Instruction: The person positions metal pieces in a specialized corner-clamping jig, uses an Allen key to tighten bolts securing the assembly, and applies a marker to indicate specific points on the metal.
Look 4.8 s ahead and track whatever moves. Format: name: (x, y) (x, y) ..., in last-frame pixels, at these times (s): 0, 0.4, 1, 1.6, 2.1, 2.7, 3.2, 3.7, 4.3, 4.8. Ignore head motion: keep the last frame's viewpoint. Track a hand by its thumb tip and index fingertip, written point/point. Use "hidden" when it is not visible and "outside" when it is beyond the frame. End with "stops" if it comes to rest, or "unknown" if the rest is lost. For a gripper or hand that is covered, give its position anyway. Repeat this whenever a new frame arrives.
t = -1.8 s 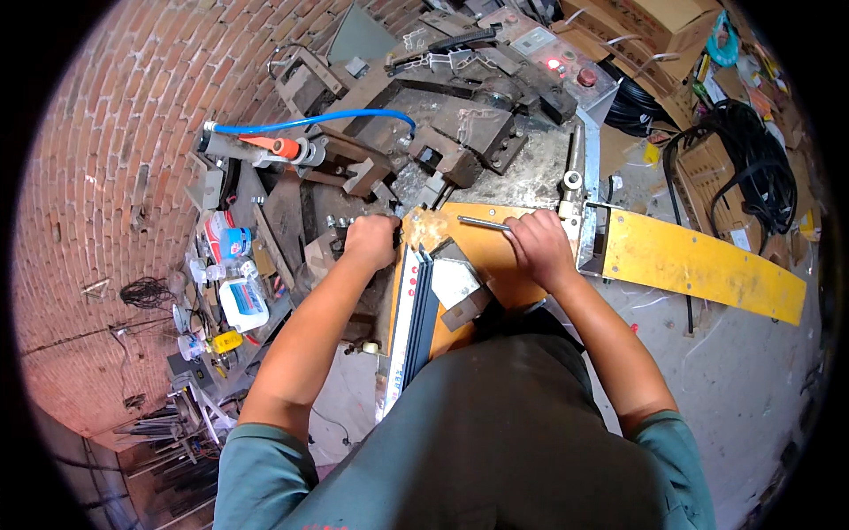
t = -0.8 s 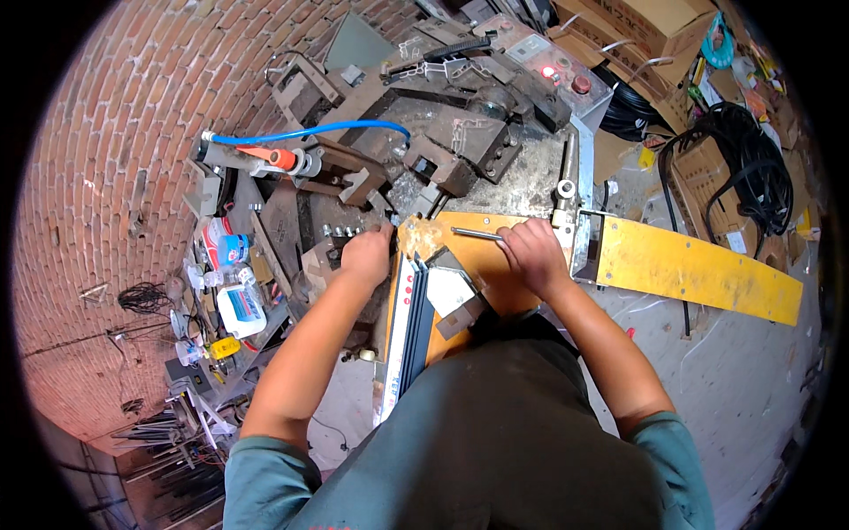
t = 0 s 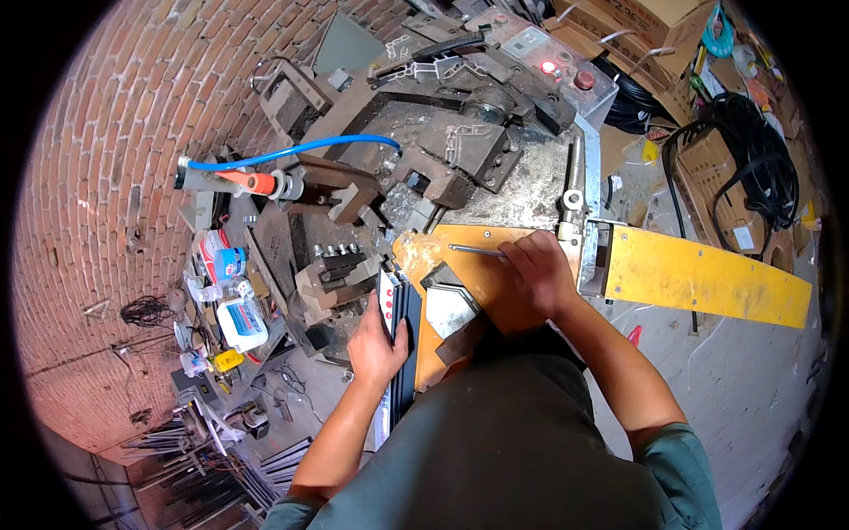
left hand: (400, 324)/(371, 292) (400, 320)/(369, 292) (356, 292)/(368, 256) (354, 279)/(366, 262) (359, 276)/(371, 258) (358, 277)/(374, 258) (360, 277)/(372, 259) (372, 297)/(370, 265) (395, 328)/(363, 302) (395, 328)/(361, 303)

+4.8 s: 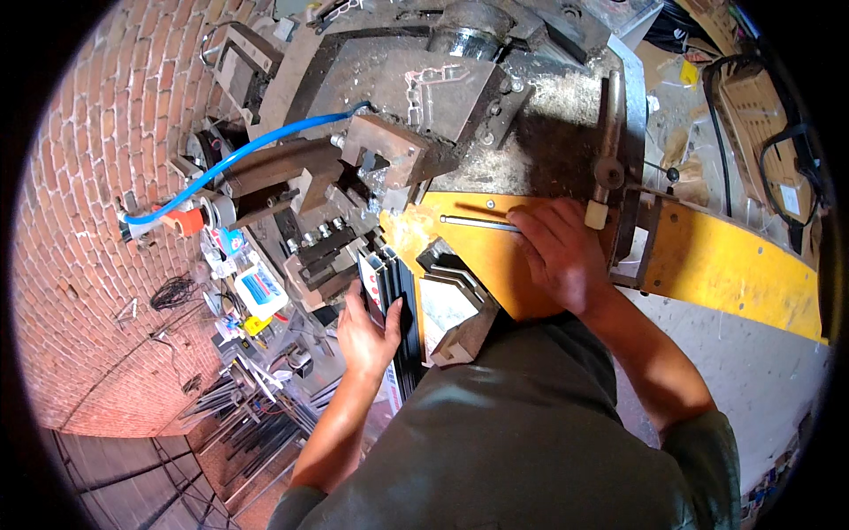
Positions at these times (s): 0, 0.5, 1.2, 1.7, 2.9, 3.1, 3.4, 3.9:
long aluminium profile with printed white film: (401, 338) (403, 335) (400, 341) (394, 340) (396, 361) (408, 347) (408, 342) (399, 343)
large steel Allen key: (487, 224) (487, 223) (488, 217) (489, 212) (497, 215) (498, 215) (502, 215) (486, 259)
left hand: (398, 303)/(357, 280) (402, 295)/(369, 286) (391, 291)/(368, 284) (347, 268)/(342, 229) (401, 323)/(371, 304) (417, 311)/(387, 300) (414, 313)/(391, 314) (403, 326)/(372, 323)
right hand: (520, 241)/(516, 218) (519, 240)/(516, 218) (519, 232)/(514, 212) (518, 228)/(515, 211) (522, 225)/(515, 212) (522, 224)/(517, 212) (525, 224)/(518, 211) (516, 262)/(506, 243)

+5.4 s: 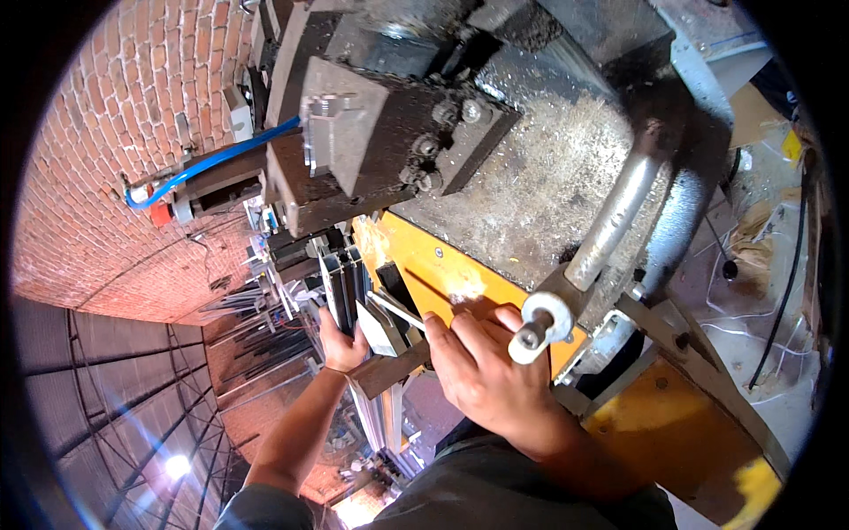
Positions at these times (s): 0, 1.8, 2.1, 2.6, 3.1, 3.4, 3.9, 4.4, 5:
large steel Allen key: (405, 315) (469, 271) (466, 267) stops
left hand: (358, 320)/(341, 306) (352, 217)/(360, 209) (353, 217)/(360, 204) (352, 218)/(359, 205) (355, 213)/(365, 202) (353, 215)/(362, 203) (352, 213)/(359, 200) (352, 213)/(358, 200) (330, 280)/(315, 260)
right hand: (443, 344)/(437, 320) (484, 285)/(483, 279) (483, 283)/(480, 278) (484, 283)/(482, 273) stops

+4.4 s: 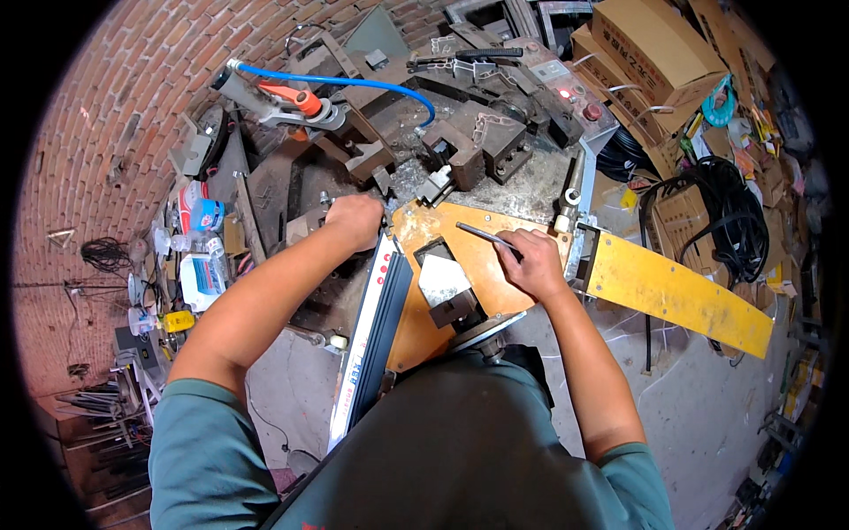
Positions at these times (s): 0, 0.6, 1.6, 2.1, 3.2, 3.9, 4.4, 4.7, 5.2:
long aluminium profile with printed white film: (371, 339) (371, 339) (364, 347) (382, 341) (390, 332) (364, 341) (345, 359) (344, 368) (351, 360)
large steel Allen key: (490, 237) (490, 237) (500, 238) (440, 214) (503, 206) (518, 246) (508, 247) stops
left hand: (365, 228)/(364, 222) (379, 254)/(361, 240) (391, 284)/(370, 280) (401, 301)/(381, 295) (401, 300)/(381, 294) (386, 288)/(365, 282) (369, 288)/(347, 290) (366, 291)/(342, 295) (371, 288)/(348, 286)
right hand: (499, 247)/(500, 239) (500, 246)/(501, 239) (507, 246)/(510, 239) (442, 211)/(447, 204) (488, 206)/(490, 211) (517, 234)/(518, 242) (495, 240)/(500, 249) stops

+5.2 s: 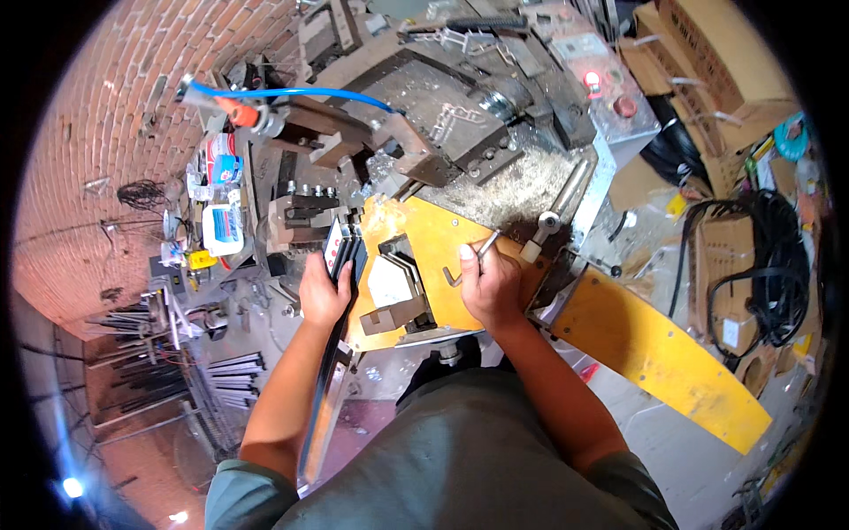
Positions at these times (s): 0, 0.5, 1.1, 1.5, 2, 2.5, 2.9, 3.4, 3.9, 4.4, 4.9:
long aluminium profile with printed white film: (332, 325) (327, 352) (345, 311) stops
large steel Allen key: (474, 258) (512, 316) (324, 366) (343, 326) (457, 260) (453, 264) (454, 268) (453, 272) (456, 270) (329, 270) (237, 234)
left hand: (349, 266)/(328, 261) (340, 346)/(322, 331) (311, 348)/(332, 347) (333, 331)/(337, 327) (337, 175)/(330, 167) (350, 194)/(340, 197) (348, 202)/(346, 184) (355, 201)/(343, 202) (336, 187)/(333, 193) (299, 277)/(319, 254) (248, 253)/(262, 257)
right hand: (460, 250)/(468, 256) (514, 288)/(513, 305) (323, 390)/(308, 370) (356, 336)/(346, 317) (470, 266)/(464, 254) (470, 271)/(463, 255) (472, 274)/(464, 255) (473, 278)/(466, 259) (479, 283)/(467, 255) (335, 286)/(334, 267) (219, 463)/(192, 432)

